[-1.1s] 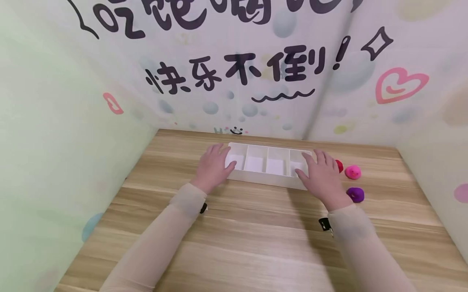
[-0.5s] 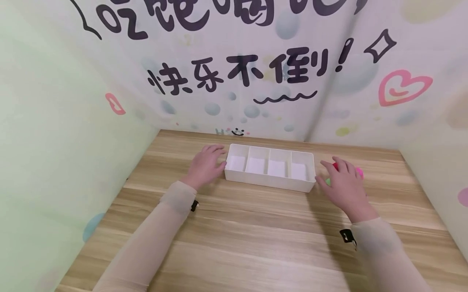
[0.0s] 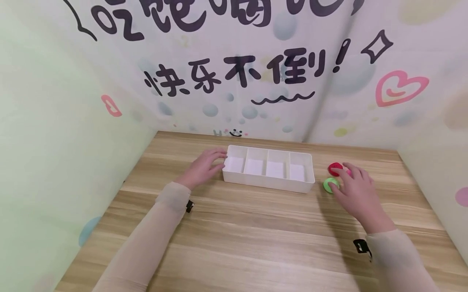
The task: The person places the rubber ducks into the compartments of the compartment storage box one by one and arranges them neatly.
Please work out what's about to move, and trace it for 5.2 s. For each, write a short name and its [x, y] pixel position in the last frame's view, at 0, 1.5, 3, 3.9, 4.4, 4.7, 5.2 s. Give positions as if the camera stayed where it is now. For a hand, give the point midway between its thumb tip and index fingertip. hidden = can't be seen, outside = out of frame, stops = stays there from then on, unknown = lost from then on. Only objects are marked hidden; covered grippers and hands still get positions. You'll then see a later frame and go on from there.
purple rubber duck: hidden [356, 196] [328, 172] [304, 166] [292, 164] [286, 164] [276, 162]
right hand: [330, 179] [353, 198] [326, 173] [302, 166] [289, 165] [283, 165] [273, 163]

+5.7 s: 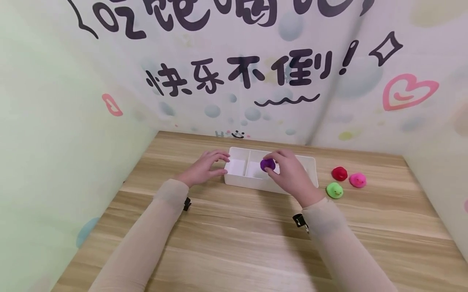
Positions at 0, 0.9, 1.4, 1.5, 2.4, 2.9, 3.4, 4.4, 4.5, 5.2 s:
purple rubber duck: [268, 165] [255, 164] [250, 163] [248, 163] [241, 162] [239, 163] [237, 166] stops
right hand: [264, 166] [250, 165] [245, 164] [243, 164] [237, 163] [235, 164] [234, 166] [235, 169] [235, 169] [239, 161]

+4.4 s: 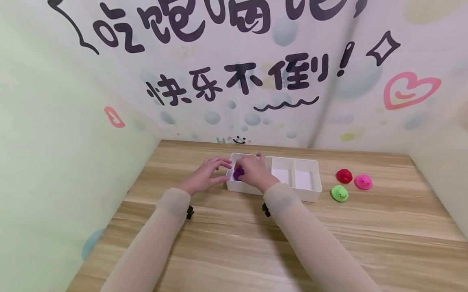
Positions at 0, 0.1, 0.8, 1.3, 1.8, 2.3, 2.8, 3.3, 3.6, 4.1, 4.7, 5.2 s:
right hand: [236, 174] [236, 174] [240, 167] [255, 166] [269, 168] [285, 170] [307, 172] [329, 174] [337, 179] [342, 185] [342, 194] [342, 194]

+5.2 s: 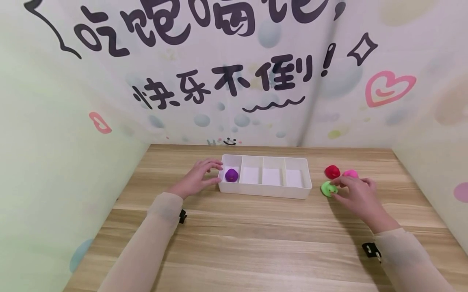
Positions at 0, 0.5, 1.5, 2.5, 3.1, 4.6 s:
green rubber duck: [329, 189] [329, 188] [322, 173] [307, 170] [294, 171] [274, 171]
right hand: [330, 190] [329, 188] [321, 173] [306, 170] [293, 170] [272, 171]

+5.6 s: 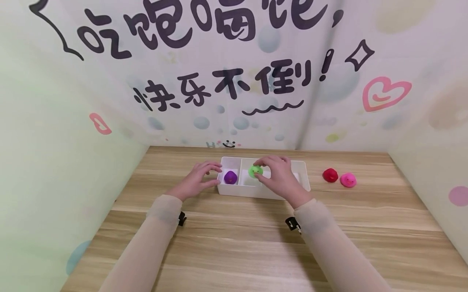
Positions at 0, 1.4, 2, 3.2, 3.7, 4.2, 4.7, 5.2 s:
green rubber duck: [256, 171] [250, 179] stops
right hand: [254, 170] [247, 177] [248, 178] [259, 173] [274, 173] [294, 172] [319, 172] [338, 177]

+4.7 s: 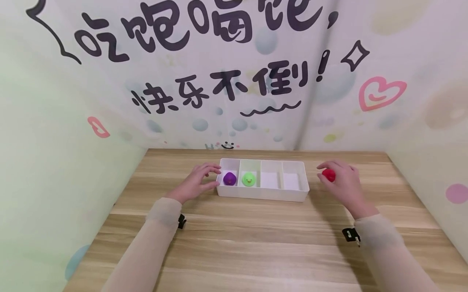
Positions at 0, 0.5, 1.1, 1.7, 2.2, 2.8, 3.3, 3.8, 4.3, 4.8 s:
pink rubber duck: [347, 180] [347, 180] [349, 179] [350, 180] [347, 180] [335, 171] [316, 165] [301, 164] [283, 167] [274, 172]
right hand: [317, 172] [337, 177] [341, 176] [345, 179] [343, 179] [332, 171] [313, 165] [297, 165] [280, 168] [270, 173]

